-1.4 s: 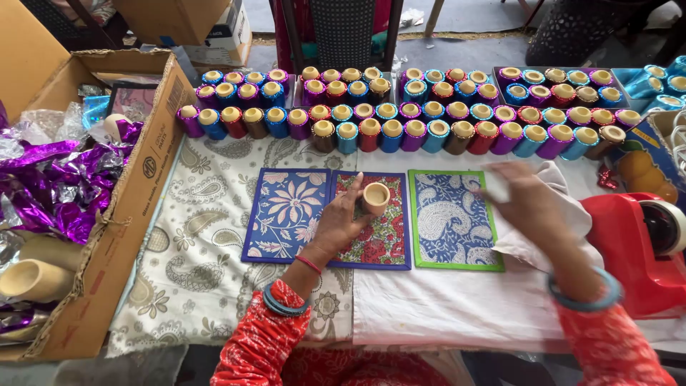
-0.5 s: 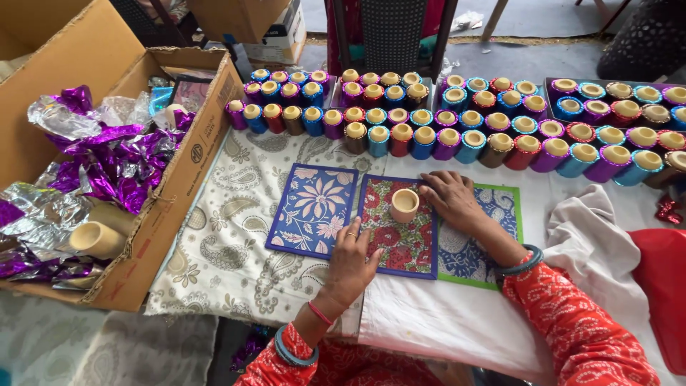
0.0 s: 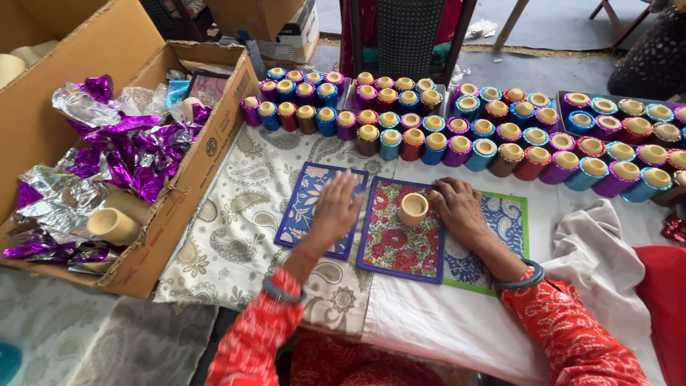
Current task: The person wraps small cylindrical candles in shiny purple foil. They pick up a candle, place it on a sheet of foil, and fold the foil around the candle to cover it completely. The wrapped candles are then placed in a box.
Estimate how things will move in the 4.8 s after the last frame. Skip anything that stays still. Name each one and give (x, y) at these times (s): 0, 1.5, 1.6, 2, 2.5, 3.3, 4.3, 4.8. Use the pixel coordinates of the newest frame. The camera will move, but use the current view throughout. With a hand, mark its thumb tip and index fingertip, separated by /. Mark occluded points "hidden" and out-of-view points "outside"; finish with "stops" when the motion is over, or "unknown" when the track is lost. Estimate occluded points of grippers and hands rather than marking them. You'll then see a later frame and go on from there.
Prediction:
left hand: (363, 195)/(354, 174) (143, 172)/(121, 162) (120, 178)/(97, 168) (120, 178)/(115, 188) (106, 186)/(103, 189) (89, 180)/(91, 189) (84, 146)/(91, 151) (92, 134)/(94, 144)
right hand: (433, 194)/(436, 181) (435, 204)/(436, 192) (433, 205)/(436, 192) (434, 206)/(437, 192) (435, 206)/(438, 191) (433, 205)/(436, 189) (436, 206)/(440, 191) (258, 197)/(247, 159)

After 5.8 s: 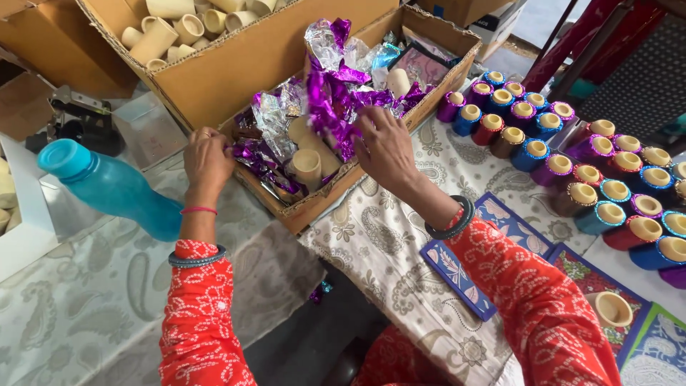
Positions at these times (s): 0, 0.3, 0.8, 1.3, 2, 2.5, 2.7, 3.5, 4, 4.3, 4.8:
purple foil sheet with silver back: hidden (238, 140) (239, 140) (250, 135) (242, 129) (259, 130) (260, 125) (240, 119) (253, 172) (244, 158) (218, 162)
crumpled purple foil piece: (328, 114) (284, 127) (321, 132) stops
left hand: (229, 148)/(226, 146) (218, 126)/(214, 126) (212, 111)/(209, 114) (218, 99)/(217, 102) (195, 83)/(194, 87) (219, 85)/(220, 85) (193, 85)/(194, 88) (209, 120)/(200, 107) (265, 171)/(248, 140) (247, 160)/(246, 159) (264, 178)/(254, 175)
right hand: (351, 138)/(357, 127) (313, 153)/(301, 132) (349, 153)/(357, 153) (359, 148)/(358, 141) (324, 137)/(329, 114) (286, 150)/(286, 103) (308, 138)/(311, 101) (302, 157)/(301, 127) (273, 146)/(275, 125) (292, 162)/(282, 129) (385, 187)/(379, 168)

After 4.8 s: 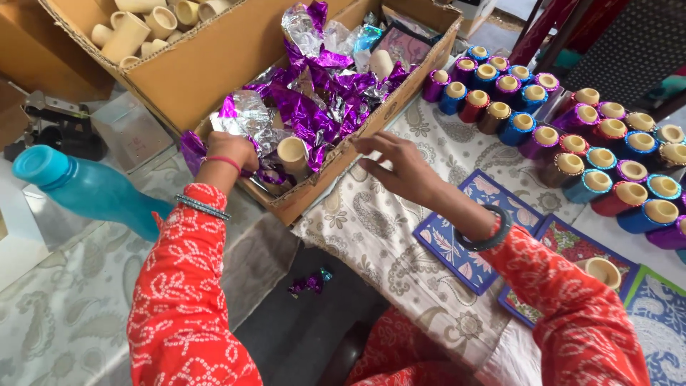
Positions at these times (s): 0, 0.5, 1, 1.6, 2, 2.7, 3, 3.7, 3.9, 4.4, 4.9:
purple foil sheet with silver back: (199, 152) (237, 150) (485, 248) (542, 297) (537, 299) (530, 305) (525, 307) (563, 311) (603, 315) (592, 266) (636, 277)
crumpled purple and silver foil sheet: (247, 120) (272, 119) (272, 119) (257, 119) (258, 112) (250, 120) (251, 121) (323, 143) (323, 143) hidden hidden
left hand: (247, 165)/(237, 163) (229, 142)/(231, 131) (471, 224)/(470, 222) (269, 143)/(243, 114) (259, 143)/(266, 129) (250, 156)/(238, 159) (262, 158)/(251, 156) (521, 275)/(513, 229) (574, 290)/(572, 269) (570, 223)/(572, 219) (588, 279)/(599, 270)
right hand: (361, 161)/(355, 144) (458, 200)/(451, 190) (498, 267)/(500, 241) (562, 295)/(555, 283) (556, 297)/(548, 288) (547, 298)/(542, 290) (543, 297)/(539, 290) (585, 301)/(578, 290) (620, 308)/(613, 296) (627, 308)/(614, 300) (670, 314)/(657, 298)

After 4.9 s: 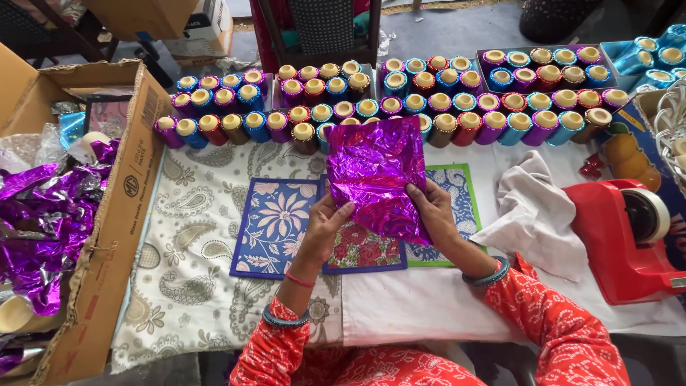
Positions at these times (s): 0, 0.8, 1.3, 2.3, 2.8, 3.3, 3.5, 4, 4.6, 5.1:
purple foil sheet with silver back: (377, 178) (383, 179) (423, 157) (359, 226) (359, 235) (363, 230) (364, 230) (374, 234) (374, 239) (362, 212)
left hand: (351, 205)/(355, 192) (343, 201)/(344, 192) (326, 197)/(348, 198) (324, 197)/(336, 192) (352, 210)/(344, 183) (353, 211)/(338, 176) (351, 210)/(339, 179) (345, 201)/(349, 203) (352, 204)/(353, 212) (321, 191)/(327, 198)
right hand: (411, 185)/(402, 180) (418, 181)/(411, 181) (423, 213)/(417, 209) (375, 270)/(369, 270) (367, 202)/(359, 190) (381, 173)/(381, 169) (381, 178)/(382, 158) (376, 183)/(373, 159) (372, 177)/(376, 179) (394, 172)/(391, 166)

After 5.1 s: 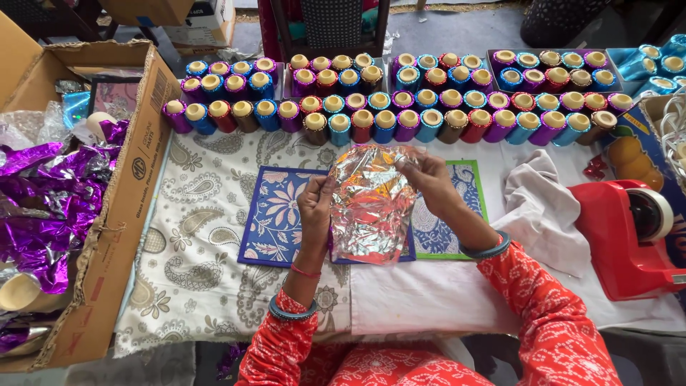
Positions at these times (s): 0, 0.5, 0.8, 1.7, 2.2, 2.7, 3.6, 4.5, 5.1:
cream cylindrical candle: hidden hidden hidden (437, 152) (376, 185) (377, 185) (382, 174) hidden hidden
purple foil sheet with silver back: (371, 204) (361, 187) (355, 195) (373, 211) (373, 215) (371, 217) (378, 218) (394, 198) (394, 191)
left hand: (331, 182)/(336, 188) (313, 177)/(320, 181) (300, 175)/(308, 181) (336, 181)/(337, 188) (333, 186)/(324, 178) (343, 166)/(339, 165) (361, 198)/(342, 163) outside outside
right hand: (404, 165)/(400, 159) (384, 197)/(392, 206) (389, 235)/(402, 237) (421, 167)/(446, 132) (375, 202)/(372, 168) (374, 201)/(368, 170) (375, 193)/(381, 159) (384, 200)/(377, 172) (383, 193)/(380, 172)

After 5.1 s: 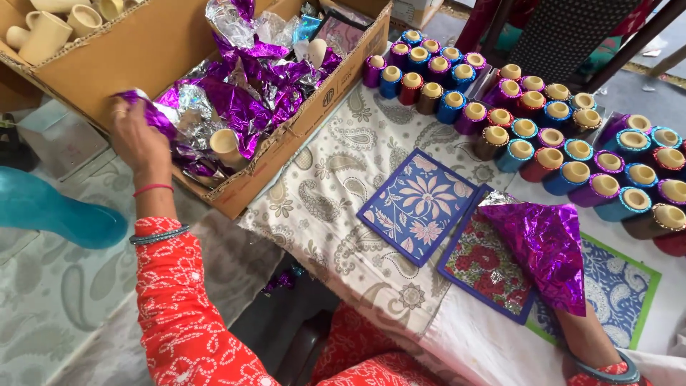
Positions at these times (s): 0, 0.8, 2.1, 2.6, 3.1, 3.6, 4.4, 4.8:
cream cylindrical candle: hidden hidden hidden hidden hidden (521, 219) (532, 216) (536, 211)
purple foil sheet with silver back: (538, 244) (534, 243) (535, 239) (531, 238) (540, 238) (503, 238) (511, 252) (510, 245)
crumpled purple and silver foil sheet: (171, 116) (180, 115) (187, 111) (185, 108) (189, 114) (189, 114) hidden hidden
left hand: (150, 126)/(146, 104) (176, 139)/(169, 143) (191, 158)/(183, 152) (182, 129)/(175, 114) (184, 154)/(177, 158) (352, 177)/(355, 161) (485, 284)/(471, 272) (534, 215)/(535, 197)
right hand: (525, 239)/(534, 218) (534, 234)/(542, 218) (523, 229)/(526, 209) (523, 239)/(533, 215) (534, 228)/(539, 209) (521, 236)/(531, 208) (524, 235)/(542, 202) (532, 230)/(553, 201)

